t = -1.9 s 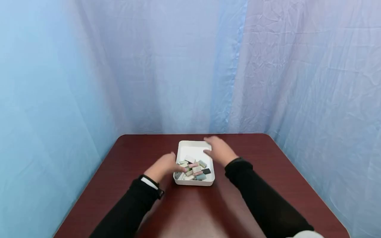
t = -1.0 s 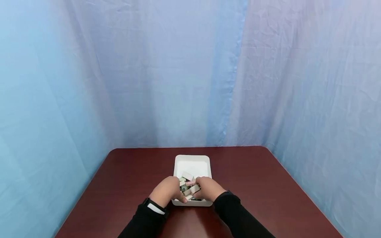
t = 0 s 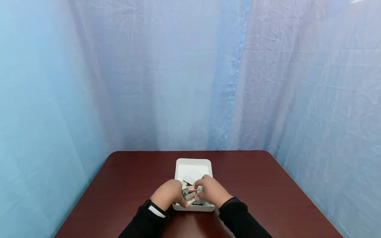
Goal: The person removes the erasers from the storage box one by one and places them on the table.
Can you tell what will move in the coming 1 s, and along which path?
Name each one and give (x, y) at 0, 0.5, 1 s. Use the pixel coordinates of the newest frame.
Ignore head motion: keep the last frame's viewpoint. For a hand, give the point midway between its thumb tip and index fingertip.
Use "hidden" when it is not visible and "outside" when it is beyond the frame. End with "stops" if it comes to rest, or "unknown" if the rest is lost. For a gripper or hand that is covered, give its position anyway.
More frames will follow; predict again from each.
white eraser: (200, 189) (234, 187) hidden
right hand: (198, 193) (234, 186) (238, 193)

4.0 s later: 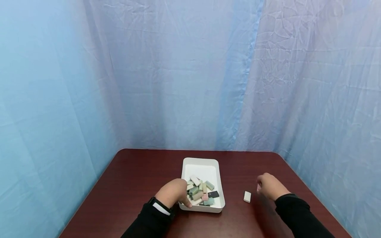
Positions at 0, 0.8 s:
right hand: (259, 188) (262, 198)

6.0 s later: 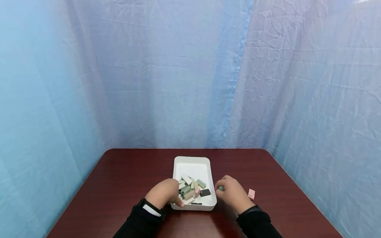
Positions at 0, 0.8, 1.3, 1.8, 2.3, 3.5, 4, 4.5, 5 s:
blue eraser: (221, 188) hidden hidden hidden (255, 212) stops
right hand: (218, 191) (251, 211) (254, 212) (253, 211) (244, 204) (193, 194) (197, 198) (200, 197) (204, 193)

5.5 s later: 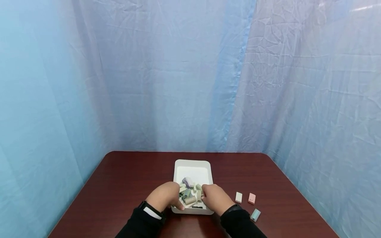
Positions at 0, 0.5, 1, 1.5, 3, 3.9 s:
right hand: (205, 198) (202, 202) (204, 202) (217, 181) (226, 187) (205, 180)

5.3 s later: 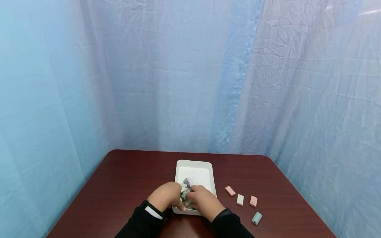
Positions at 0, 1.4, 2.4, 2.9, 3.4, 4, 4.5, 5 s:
right hand: (189, 204) (239, 191) (261, 204) (260, 205) unknown

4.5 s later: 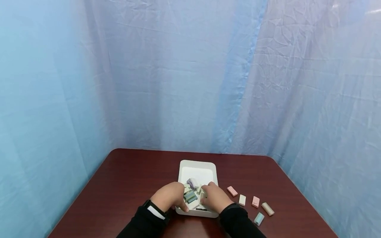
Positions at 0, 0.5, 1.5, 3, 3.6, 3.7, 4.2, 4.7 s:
pale green eraser: (204, 192) (200, 192) (201, 193) (251, 182) hidden hidden hidden hidden
right hand: (202, 194) (200, 190) (201, 194) (251, 182) (252, 185) (252, 185) stops

